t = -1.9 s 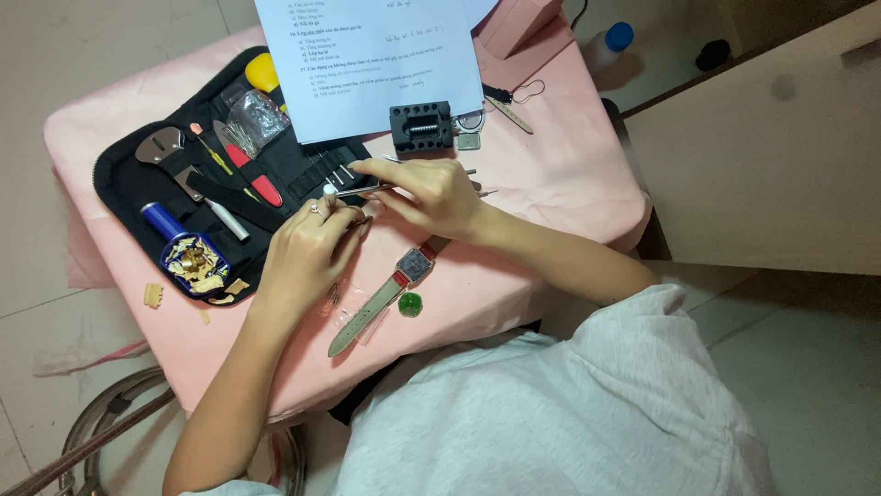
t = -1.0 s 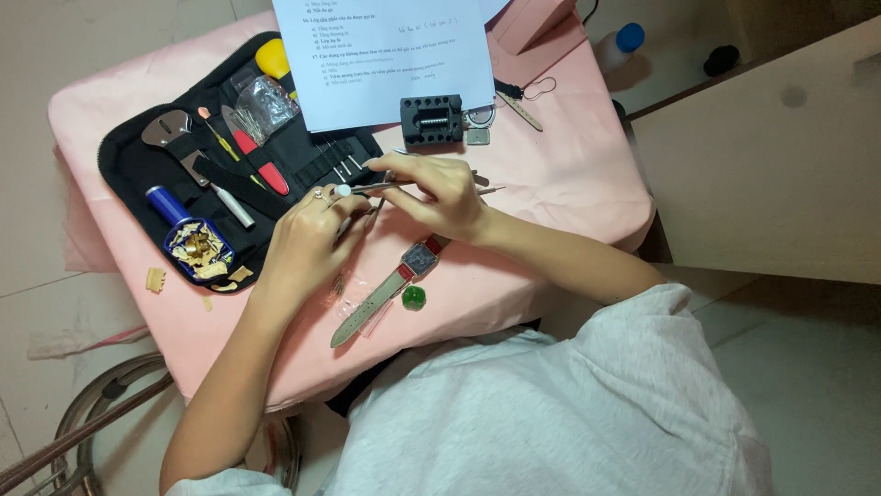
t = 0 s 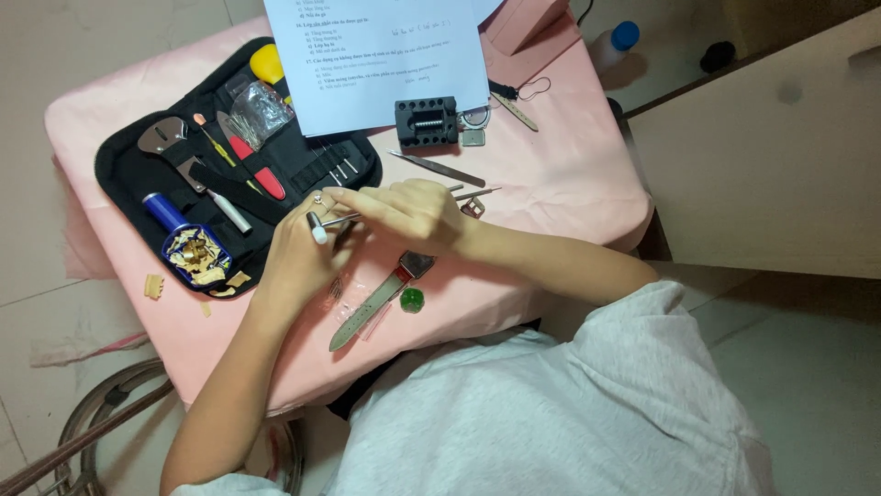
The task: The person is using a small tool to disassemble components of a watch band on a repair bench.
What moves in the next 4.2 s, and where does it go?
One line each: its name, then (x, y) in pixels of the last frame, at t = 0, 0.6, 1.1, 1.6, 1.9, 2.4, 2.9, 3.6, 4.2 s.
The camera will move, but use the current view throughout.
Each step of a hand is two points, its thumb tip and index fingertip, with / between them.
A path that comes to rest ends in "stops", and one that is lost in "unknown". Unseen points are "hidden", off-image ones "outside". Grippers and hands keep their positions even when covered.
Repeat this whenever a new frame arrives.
small watchmaker's hammer with white tip: (341, 219) (337, 227) (344, 227) (355, 225) (391, 181) (385, 163) (365, 158) (403, 192) (389, 199)
left hand: (356, 232)/(349, 222) (363, 231)/(355, 224) (356, 228)/(356, 228) (369, 221)/(370, 225) (373, 219)/(378, 217) (371, 216)/(378, 215) stops
right hand: (355, 210)/(331, 189) (360, 225)/(339, 211) (360, 224)/(338, 203) (359, 223)/(340, 185) (388, 192)/(380, 180) (392, 175)/(387, 191) (389, 166)/(379, 179) (443, 189)/(435, 187) (431, 193)/(428, 189)

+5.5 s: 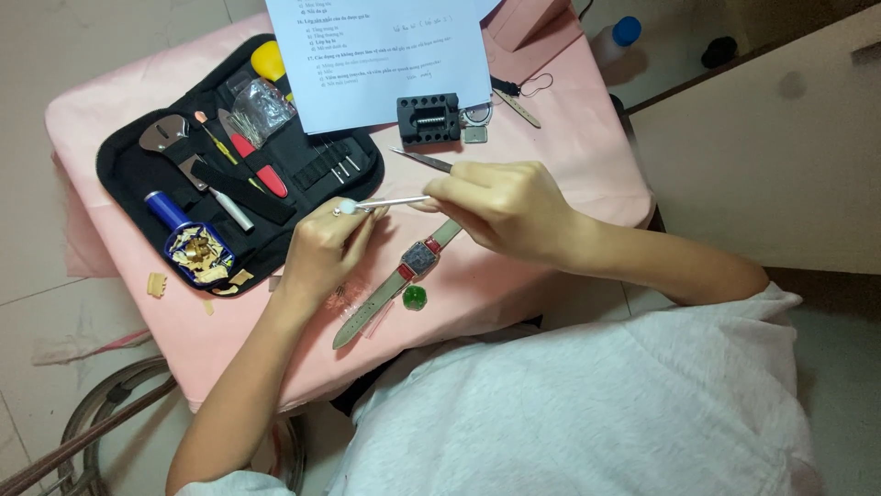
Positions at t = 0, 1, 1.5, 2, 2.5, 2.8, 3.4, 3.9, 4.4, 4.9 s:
small watchmaker's hammer with white tip: (385, 203) (354, 192) (346, 222) (343, 226) (344, 226) (339, 223) (333, 223) (338, 222) (340, 223) (341, 231)
left hand: (377, 215)/(375, 219) (371, 212)/(372, 212) (368, 219)/(361, 220) (363, 223)/(353, 223) (370, 217)/(357, 218) (369, 217)/(358, 214) (362, 221)/(356, 215) (363, 216)/(359, 209) (363, 218)/(362, 216) (364, 221)/(366, 219)
right hand: (432, 198)/(434, 200) (361, 194)/(355, 187) (365, 214)/(351, 204) (364, 218)/(352, 203) stops

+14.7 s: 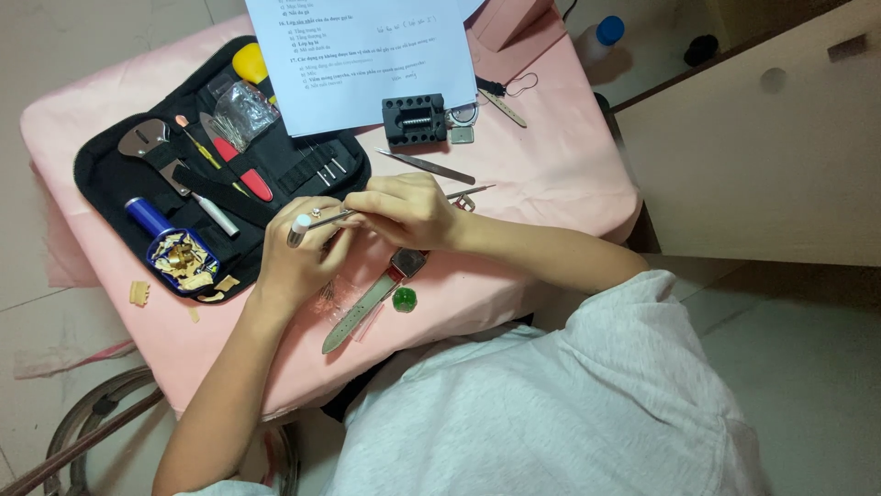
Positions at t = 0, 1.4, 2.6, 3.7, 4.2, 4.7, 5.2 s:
small watchmaker's hammer with white tip: (330, 219) (329, 218) (329, 219) (332, 196) (367, 210) (375, 203) (378, 205)
right hand: (353, 214)/(341, 201) (353, 215)/(343, 202) (353, 216)/(342, 202) (364, 192)/(357, 187) (406, 204)/(398, 196) (413, 200)/(409, 192) (412, 202)/(409, 198)

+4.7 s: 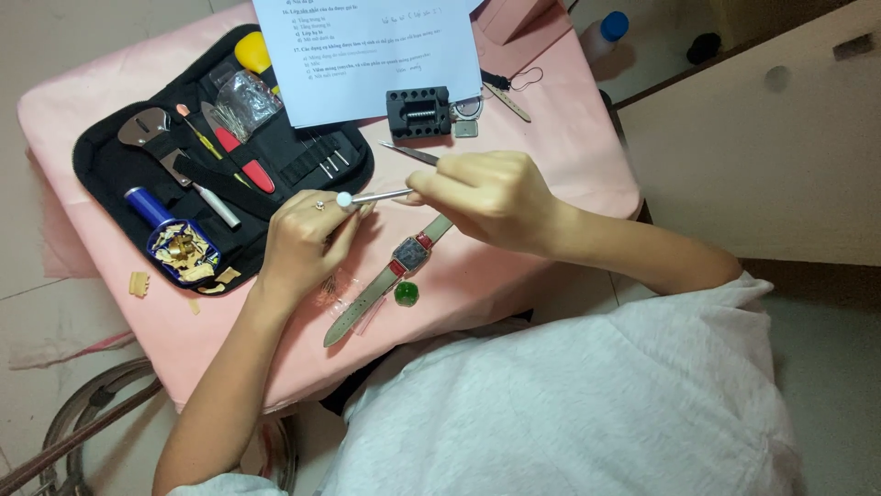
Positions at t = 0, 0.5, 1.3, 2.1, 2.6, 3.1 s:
small watchmaker's hammer with white tip: (379, 196) (382, 198) (332, 146) stops
left hand: (358, 210)/(357, 212) (361, 209)/(361, 211) (363, 205)/(365, 206) (362, 205)/(366, 199) stops
right hand: (417, 193)/(413, 185) (416, 195)/(413, 191) (363, 149)/(356, 146) (357, 146)/(356, 139) stops

